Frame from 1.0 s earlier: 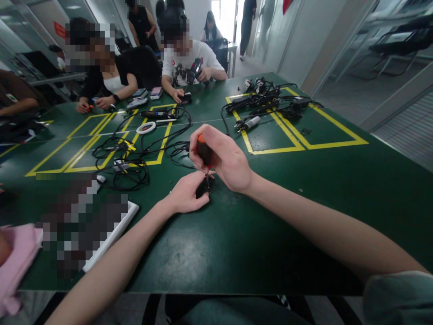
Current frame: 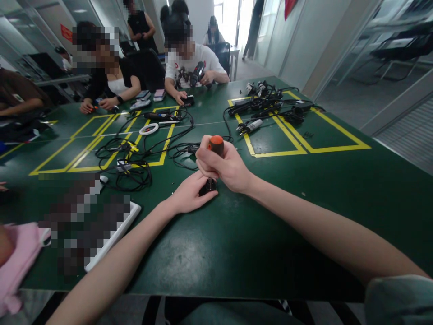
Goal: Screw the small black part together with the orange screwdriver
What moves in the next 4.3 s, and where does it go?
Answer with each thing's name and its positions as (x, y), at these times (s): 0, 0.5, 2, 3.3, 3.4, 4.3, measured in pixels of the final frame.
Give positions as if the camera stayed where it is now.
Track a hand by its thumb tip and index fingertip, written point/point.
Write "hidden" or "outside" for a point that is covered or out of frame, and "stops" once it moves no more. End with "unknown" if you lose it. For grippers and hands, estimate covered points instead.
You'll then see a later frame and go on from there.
orange and black screwdriver: (215, 152) (215, 152) (215, 153) (212, 157) (213, 158) (208, 159)
left hand: (217, 192)/(216, 186) (195, 191)/(196, 185) (179, 183)/(175, 188) (205, 181)/(208, 182) (205, 180)/(208, 180) (207, 180)/(205, 184)
right hand: (198, 149)/(207, 160) (187, 154)/(207, 165) (222, 118)/(207, 158) (218, 121)/(207, 165) (217, 124)/(207, 169) (205, 132)/(203, 155)

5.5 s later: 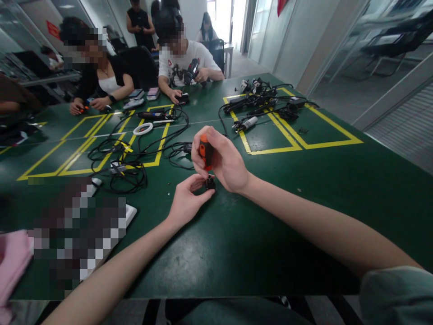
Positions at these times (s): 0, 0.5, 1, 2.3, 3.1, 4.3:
orange and black screwdriver: (206, 154) (216, 150) (214, 149) (213, 149) (207, 159) (209, 160)
small black part: (210, 183) (207, 187) (209, 188) stops
left hand: (215, 191)/(212, 180) (218, 190)/(216, 178) (219, 191)/(219, 180) (220, 191)/(222, 186) (221, 195)/(223, 191) (205, 190)/(217, 187)
right hand: (203, 118)/(199, 148) (216, 111)/(212, 158) (215, 115)/(216, 161) (215, 114)/(213, 162) (198, 128)/(202, 165) (197, 130)/(203, 161)

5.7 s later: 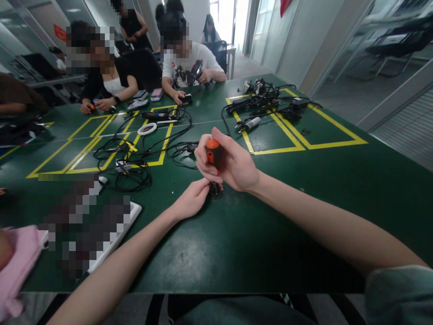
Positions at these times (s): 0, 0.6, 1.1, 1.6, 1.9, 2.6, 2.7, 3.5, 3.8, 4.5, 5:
left hand: (211, 183)/(223, 190) (211, 184)/(224, 190) (210, 184)/(222, 190) (211, 184)/(223, 190) (210, 184)/(222, 190) (209, 183)/(221, 190) (210, 184)/(220, 191) (208, 185)/(220, 191) (209, 183)/(221, 189) (205, 184)/(218, 186) (204, 189)/(211, 195)
right hand: (205, 122)/(206, 160) (209, 117)/(210, 161) (209, 117)/(207, 157) (206, 126)/(206, 149) (209, 116)/(207, 158) (208, 118)/(207, 157) (210, 117)/(204, 153) (210, 122)/(204, 153) (206, 124)/(205, 155) (211, 118)/(205, 158) (202, 131)/(200, 151)

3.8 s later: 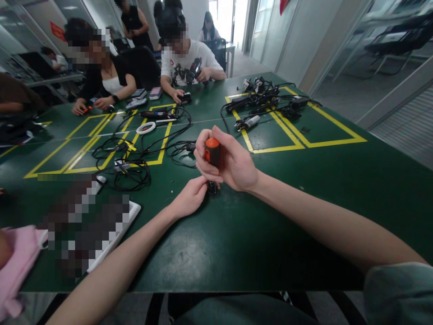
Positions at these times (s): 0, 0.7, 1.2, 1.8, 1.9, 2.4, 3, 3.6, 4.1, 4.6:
left hand: (208, 182)/(221, 188) (204, 183)/(217, 184) (203, 188)/(211, 194) (203, 186)/(210, 194) (204, 186)/(209, 195) (204, 186)/(209, 194) (204, 187)/(214, 190) (204, 187)/(215, 191) (203, 185)/(215, 190) (203, 188)/(216, 187)
right hand: (204, 122)/(204, 154) (209, 116)/(204, 156) (201, 129)/(199, 150) (203, 121)/(198, 158) (202, 121)/(199, 158) (209, 114)/(202, 163) (209, 113)/(203, 163) (209, 116)/(203, 152) (207, 119)/(201, 151) (206, 117)/(203, 158)

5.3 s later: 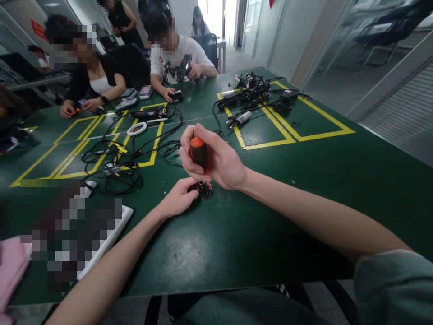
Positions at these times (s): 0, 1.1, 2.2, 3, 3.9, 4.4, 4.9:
small black part: (204, 189) (203, 191) (215, 188) stops
left hand: (197, 194)/(211, 191) (198, 190)/(209, 192) (165, 181)/(162, 185) (160, 175)/(156, 180) (157, 170)/(159, 172) (160, 170)/(164, 172) (173, 170)/(174, 170)
right hand: (190, 114)/(188, 150) (189, 118)/(185, 160) (184, 116)/(181, 153) (179, 115)/(179, 153) (185, 115)/(179, 155) (194, 112)/(184, 150) (184, 123)/(184, 149)

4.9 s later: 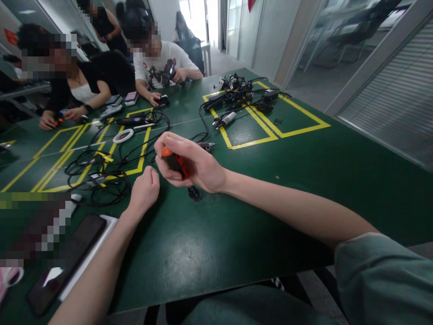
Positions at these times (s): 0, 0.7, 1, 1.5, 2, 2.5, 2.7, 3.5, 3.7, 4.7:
orange and black screwdriver: (176, 163) (175, 165) (175, 162) (177, 160) (179, 158) stops
left hand: (163, 176)/(164, 176) (193, 185)/(195, 188) (193, 187)/(199, 192) (202, 203)/(202, 193) (202, 197)/(202, 184) (204, 197)/(205, 185) (204, 198)/(206, 189) (203, 196)/(205, 186) stops
right hand: (157, 131)/(164, 156) (156, 132)/(161, 165) (160, 128)/(162, 162) (158, 121)/(163, 160) (159, 119)/(166, 163) (166, 121)/(170, 150) (165, 118)/(169, 151) (163, 120)/(170, 159) (163, 119)/(169, 158) (163, 115)/(169, 160)

